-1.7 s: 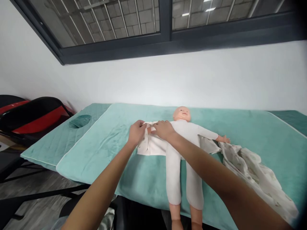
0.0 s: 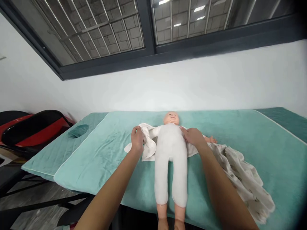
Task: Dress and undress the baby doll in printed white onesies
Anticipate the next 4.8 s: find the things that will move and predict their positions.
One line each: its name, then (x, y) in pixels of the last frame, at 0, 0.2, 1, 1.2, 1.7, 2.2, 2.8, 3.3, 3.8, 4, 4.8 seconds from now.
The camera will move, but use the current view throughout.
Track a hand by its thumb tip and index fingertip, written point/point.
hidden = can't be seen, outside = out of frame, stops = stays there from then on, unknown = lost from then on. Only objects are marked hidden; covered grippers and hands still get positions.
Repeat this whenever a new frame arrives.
baby doll with white cloth body: (171, 147) (170, 147) (165, 149) (165, 149) (162, 149) (158, 145) (154, 145) (150, 145) (156, 145) stops
printed white baby shirt: (153, 143) (153, 143) (158, 141) (155, 138) (155, 139) (158, 137) (170, 143) (170, 141) (163, 139) (160, 139) (158, 141)
left hand: (141, 126)/(142, 129) (142, 123)/(144, 126) (165, 130)/(162, 132) (157, 151)/(154, 145) (151, 156)/(154, 154) (175, 131)/(178, 123) (168, 126)/(171, 123) (163, 127)/(167, 126) (179, 131)/(180, 128) (166, 126)/(168, 125) (145, 139)/(144, 138)

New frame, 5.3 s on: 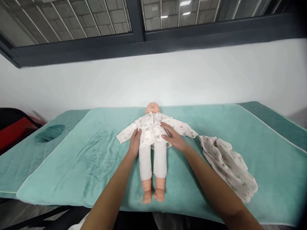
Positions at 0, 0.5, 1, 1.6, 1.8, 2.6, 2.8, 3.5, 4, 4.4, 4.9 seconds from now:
printed white baby pants: (227, 165) (227, 159) (174, 170) (129, 187) (121, 208) hidden hidden hidden outside outside outside
left hand: (141, 130)/(143, 127) (136, 139)/(140, 138) (153, 180)/(149, 152) (72, 184)/(97, 150) (45, 190)/(85, 153) unknown
right hand: (163, 136)/(160, 126) (208, 158)/(208, 147) (174, 155)/(175, 151) (172, 156)/(165, 135) (180, 176)/(166, 161) unknown

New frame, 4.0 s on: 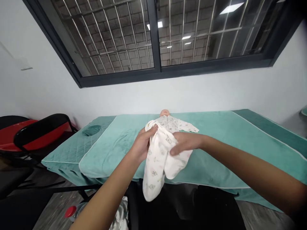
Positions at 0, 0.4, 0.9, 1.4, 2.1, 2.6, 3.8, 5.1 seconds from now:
printed white baby pants: (162, 155) (175, 149) (171, 163) (171, 166) (169, 147) (169, 144) (167, 145) (169, 149)
left hand: (160, 127)/(164, 125) (168, 132)/(170, 127) (169, 152)/(171, 150) (173, 156)/(174, 153) (173, 131)/(172, 131) (166, 126)/(164, 128) (158, 130)/(158, 131) (162, 141)/(158, 138)
right hand: (170, 150)/(162, 148) (176, 137)/(167, 139) (174, 151)/(169, 150) (178, 157)/(177, 158) (180, 133)/(178, 133) (182, 134)/(181, 132) (165, 138)/(164, 138) (165, 140)/(161, 141)

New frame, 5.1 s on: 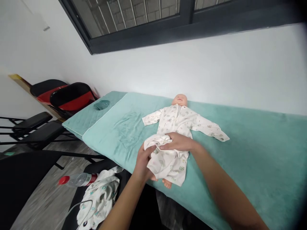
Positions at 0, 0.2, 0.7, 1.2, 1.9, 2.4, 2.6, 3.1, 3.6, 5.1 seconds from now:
printed white baby shirt: (177, 121) (177, 121) (177, 121) (177, 121) (179, 119) (186, 125) (188, 119) stops
printed white baby pants: (166, 160) (162, 172) (162, 171) (163, 168) (163, 161) (163, 161) (163, 159) (162, 158) (168, 160) (170, 148)
left hand: (157, 148)/(156, 139) (149, 171)/(149, 161) (152, 174)/(152, 164) (148, 157)/(154, 153) (169, 135)/(169, 127) (144, 125)/(142, 125) (157, 135)/(157, 132) (154, 127)/(153, 127) (167, 129)/(167, 131) (161, 122)/(162, 122)
right hand: (162, 149)/(158, 145) (159, 160)/(161, 155) (159, 161)/(159, 157) (163, 160)/(159, 150) (176, 124)/(181, 123) (221, 125)/(224, 129) (203, 123)/(202, 126) (166, 139)/(168, 138) (180, 126)/(179, 124) (187, 129)/(187, 129)

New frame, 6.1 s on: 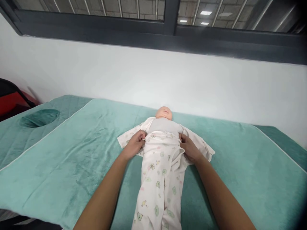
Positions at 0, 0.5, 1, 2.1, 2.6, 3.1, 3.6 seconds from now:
left hand: (145, 143)/(143, 139) (145, 137)/(146, 136) (155, 136)/(155, 136) (143, 144)/(147, 140) (145, 141)/(149, 139) unknown
right hand: (177, 145)/(182, 142) (178, 145)/(178, 142) (174, 137)/(170, 137) (175, 140)/(174, 141) (175, 140)/(176, 141) (174, 137)/(175, 136) (174, 137)/(171, 137)

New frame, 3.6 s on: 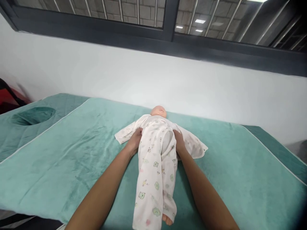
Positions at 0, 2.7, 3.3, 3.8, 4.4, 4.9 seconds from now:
baby doll with white cloth body: (158, 141) (161, 147) (159, 149) (158, 147) (159, 151) (159, 151)
printed white baby pants: (156, 167) (161, 159) (160, 168) (158, 172) (157, 170) (157, 168)
left hand: (148, 135)/(147, 134) (146, 164)/(145, 166) (140, 165)/(144, 159) (139, 162)/(141, 157) (139, 161)/(141, 155) (130, 150)/(129, 149)

